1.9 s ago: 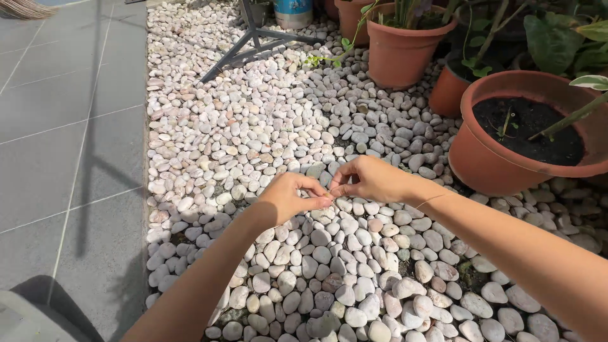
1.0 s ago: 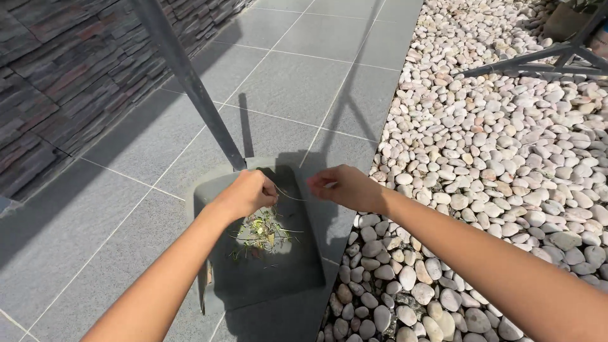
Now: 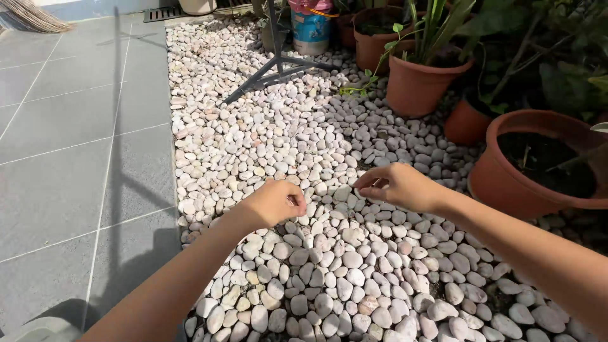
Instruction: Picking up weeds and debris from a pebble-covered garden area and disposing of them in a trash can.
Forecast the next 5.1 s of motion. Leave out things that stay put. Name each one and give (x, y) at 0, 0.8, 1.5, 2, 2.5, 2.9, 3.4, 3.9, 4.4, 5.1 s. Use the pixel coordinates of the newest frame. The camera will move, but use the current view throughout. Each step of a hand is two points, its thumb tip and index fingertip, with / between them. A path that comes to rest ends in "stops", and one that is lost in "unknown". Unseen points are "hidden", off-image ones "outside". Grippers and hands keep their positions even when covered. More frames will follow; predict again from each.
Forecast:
thin weed strand with long root: hidden (515, 140) (515, 140) (515, 140) (515, 140) (515, 136) (517, 143) (520, 152) (522, 162) (397, 172)
left hand: (301, 211)/(302, 209) (519, 131)/(519, 125) (511, 132)/(512, 128) (506, 127)/(516, 122) (517, 125)/(524, 125) (524, 118)/(526, 118) (525, 139)/(522, 140) (525, 142)/(525, 143) (508, 146)/(509, 134) (397, 181)/(399, 173)
right hand: (363, 195)/(356, 189) (572, 149)/(573, 147) (547, 144)/(563, 146) (556, 146)/(565, 147) (561, 145)/(566, 148) (569, 140)/(571, 144) (583, 128)/(584, 132) (580, 129)/(583, 132) (582, 139)/(585, 142) (405, 174)/(407, 167)

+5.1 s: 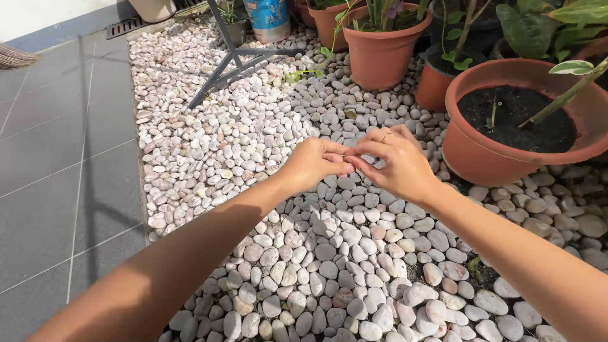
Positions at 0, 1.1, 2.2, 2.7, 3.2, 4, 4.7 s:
left hand: (349, 171)/(353, 160) outside unknown
right hand: (351, 163)/(353, 154) (88, 339)/(80, 336) unknown

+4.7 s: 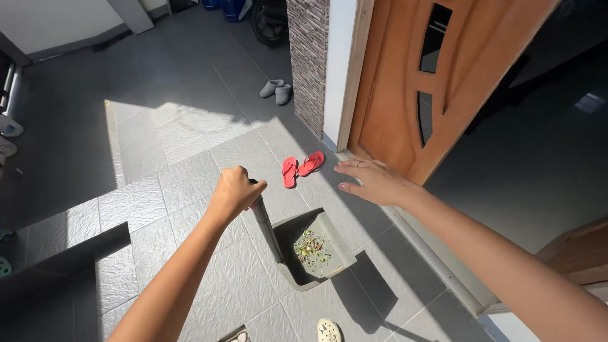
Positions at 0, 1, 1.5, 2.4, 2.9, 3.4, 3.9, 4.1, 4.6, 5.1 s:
gray long-handled dustpan: (306, 249) (243, 194) (221, 147) (157, 111) (144, 59) (130, 56) (160, 43) (160, 41) (120, 27) (120, 23)
small pile of pulled weeds: (310, 249) (243, 195) (222, 150) (160, 113) (146, 62) (134, 58) (165, 44) (164, 44) (115, 30) (120, 28)
left hand: (260, 181)/(248, 196) (178, 90)/(177, 105) (133, 56)/(133, 67) outside/(65, 1) outside outside outside outside outside outside
right hand: (342, 188)/(338, 169) (295, 84)/(291, 73) (230, 45)/(229, 37) outside outside outside outside outside outside outside

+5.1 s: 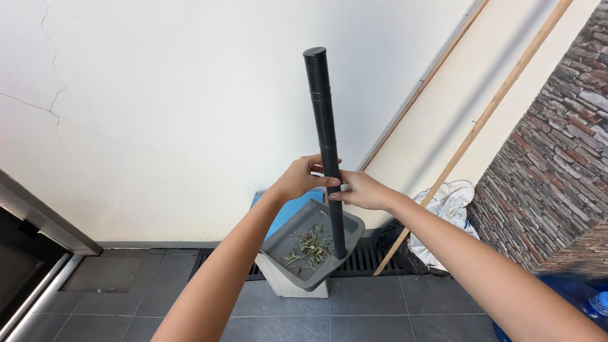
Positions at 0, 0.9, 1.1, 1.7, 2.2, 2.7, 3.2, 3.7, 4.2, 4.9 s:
gray long-handled dustpan: (313, 242) (306, 236) (308, 241) (344, 259) (324, 207) (335, 202) (344, 204) (334, 193) (346, 182) (424, 245)
blue trash can lid: (285, 209) (285, 209) (285, 209) (285, 209) (285, 209) (277, 222) (280, 222) (263, 209) (235, 206) (280, 239)
small pile of pulled weeds: (310, 247) (303, 239) (301, 243) (340, 264) (318, 211) (327, 204) (336, 205) (325, 193) (338, 183) (422, 248)
left hand: (338, 184)/(338, 162) (347, 160)/(342, 147) (354, 175)/(352, 161) (295, 265)/(292, 265) (273, 246)/(271, 258) (270, 247)/(277, 262) (278, 246)/(283, 258) (264, 217)/(255, 219) (242, 202)/(229, 207) (291, 241)/(280, 238)
right hand: (331, 198)/(327, 184) (328, 202)/(342, 197) (335, 200)/(345, 196) (385, 222)/(398, 213) (372, 172)/(378, 167) (383, 169)/(387, 162) (394, 173)/(398, 166) (395, 156)/(399, 151) (409, 141)/(416, 136) (452, 212)/(454, 198)

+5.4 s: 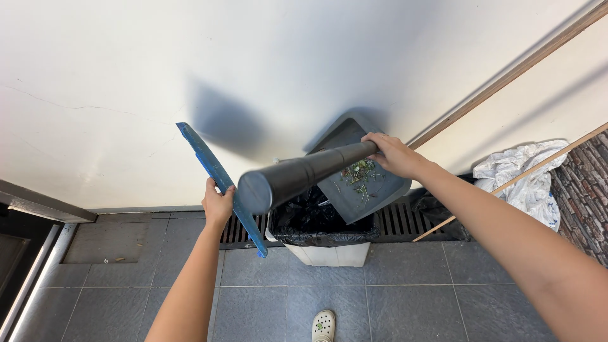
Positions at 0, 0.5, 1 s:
gray long-handled dustpan: (359, 169) (330, 158) (321, 152)
small pile of pulled weeds: (359, 175) (325, 167) (304, 194)
right hand: (368, 157)/(362, 143) (350, 164)/(338, 154) (339, 160)/(328, 155)

